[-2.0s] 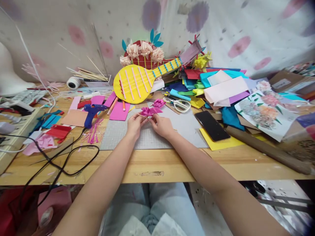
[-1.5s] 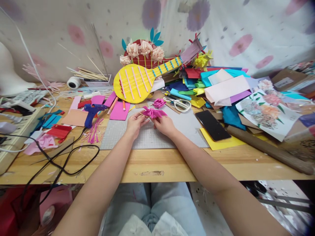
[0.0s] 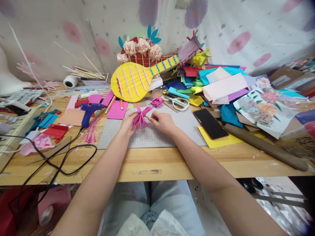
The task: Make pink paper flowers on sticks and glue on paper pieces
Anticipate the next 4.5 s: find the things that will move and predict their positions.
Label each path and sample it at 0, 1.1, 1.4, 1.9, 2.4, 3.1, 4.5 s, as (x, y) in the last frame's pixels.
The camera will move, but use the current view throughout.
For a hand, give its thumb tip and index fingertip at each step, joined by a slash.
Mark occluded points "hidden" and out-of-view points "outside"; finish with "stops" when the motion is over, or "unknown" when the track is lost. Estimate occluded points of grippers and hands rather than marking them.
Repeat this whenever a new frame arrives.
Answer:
right hand: (149, 119)/(151, 119) (146, 112)/(150, 111) (146, 121)/(150, 121) (146, 119)/(148, 121) stops

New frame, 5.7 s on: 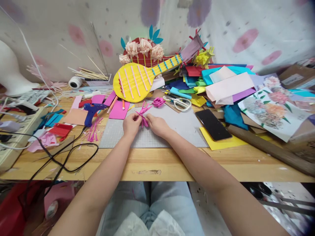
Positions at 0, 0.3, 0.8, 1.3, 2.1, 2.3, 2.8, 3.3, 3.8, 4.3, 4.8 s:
pink paper flower with long petals: (143, 115) (143, 115) (144, 116) (144, 118) (145, 121) stops
thin wooden skewer: (147, 119) (147, 119) (148, 119) (152, 118) (152, 120) (152, 120) (154, 121) (158, 122) stops
right hand: (146, 120)/(146, 120) (146, 121)/(141, 115) (148, 120)/(142, 115) (152, 121)/(144, 116) (153, 123)/(144, 120) (151, 123)/(144, 119) (150, 122)/(146, 119) (149, 121)/(149, 121) (147, 121)/(153, 124) stops

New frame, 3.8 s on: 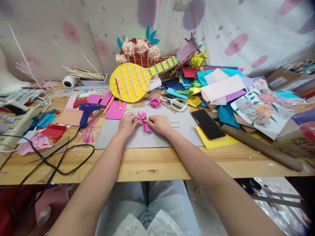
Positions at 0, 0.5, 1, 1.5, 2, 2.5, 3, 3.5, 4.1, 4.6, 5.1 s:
pink paper flower with long petals: (144, 121) (144, 121) (143, 121) (142, 120) (143, 120) (143, 121) (143, 121) (143, 121) (143, 118) (139, 116) (141, 115)
thin wooden skewer: (157, 122) (157, 122) (157, 122) (156, 120) (158, 120) (158, 121) (158, 121) (157, 121) (152, 120) (148, 121) (150, 116)
left hand: (140, 121)/(141, 121) (141, 121)/(140, 121) (141, 120)/(140, 121) (139, 119)/(139, 119) (141, 120)/(140, 120) (141, 119)/(140, 119) (141, 120)/(142, 119) (140, 120)/(141, 120) (142, 121)/(138, 113) (137, 118)/(134, 111) (138, 117)/(136, 113)
right hand: (144, 121)/(150, 124) (144, 121)/(151, 124) (144, 121)/(150, 124) (147, 120)/(143, 118) (146, 120)/(143, 120) (146, 120)/(144, 120) (146, 120)/(144, 120) (146, 121)/(143, 120) (147, 120)/(146, 120) (146, 122)/(147, 121) (144, 117)/(147, 116)

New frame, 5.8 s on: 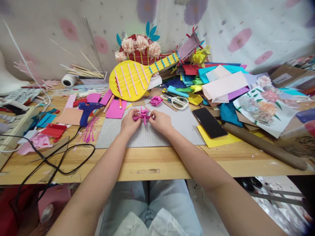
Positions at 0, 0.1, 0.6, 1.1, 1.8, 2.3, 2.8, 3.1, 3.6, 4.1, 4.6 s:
pink paper flower with long petals: (143, 115) (143, 115) (143, 115) (143, 114) (137, 112) (137, 111) (138, 110) (140, 110) (141, 112) (143, 110) (144, 113)
thin wooden skewer: (151, 117) (151, 117) (150, 115) (152, 114) (164, 158) (195, 183) (189, 180) (142, 115) (149, 113) stops
left hand: (139, 119)/(139, 112) (139, 119)/(139, 112) (136, 116)/(132, 111) (142, 120)/(140, 117) (136, 117)/(134, 112) (137, 116)/(134, 112) (137, 116)/(134, 112) (143, 117)/(137, 112) (142, 118)/(138, 111) (143, 120)/(141, 111) (142, 119)/(145, 115)
right hand: (150, 117)/(151, 117) (151, 118)/(151, 117) (148, 118)/(148, 118) (149, 116)/(151, 114) (170, 140)/(157, 143) (193, 162)/(178, 174) (182, 157)/(163, 164) (141, 118)/(138, 119) (147, 114)/(145, 113) (146, 118)/(143, 113) (147, 119)/(144, 116)

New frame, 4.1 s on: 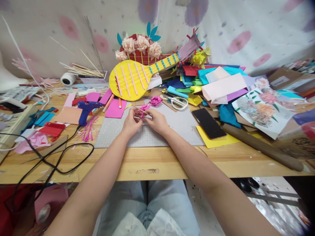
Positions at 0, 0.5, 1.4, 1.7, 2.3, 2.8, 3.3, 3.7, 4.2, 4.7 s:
pink paper flower with long petals: (143, 110) (143, 113) (143, 113) (143, 114) (143, 115) stops
thin wooden skewer: (150, 115) (149, 116) (149, 115) (149, 116) (149, 117) (148, 115) (156, 113) (157, 116) (159, 117) (159, 119)
right hand: (146, 118)/(143, 113) (147, 119)/(143, 116) (148, 119)/(144, 115) (148, 119)/(144, 116) (148, 120)/(144, 115) (148, 117)/(144, 113) (150, 111)/(151, 114) (151, 115)/(149, 117) (145, 116)/(153, 121) (143, 117)/(154, 125)

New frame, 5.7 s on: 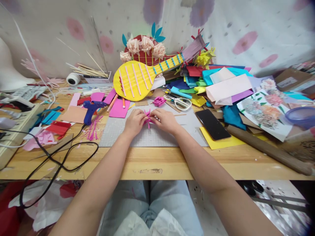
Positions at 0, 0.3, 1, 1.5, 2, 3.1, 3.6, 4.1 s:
thin wooden skewer: (164, 116) (164, 116) (164, 118) (164, 121) (163, 121) (159, 121) (156, 119) (156, 119)
left hand: (147, 117)/(148, 119) (148, 118)/(148, 119) (148, 117)/(147, 119) (148, 117)/(146, 121) (147, 116)/(146, 119) (144, 113)/(140, 117) (144, 117)/(142, 116) (143, 117)/(143, 117)

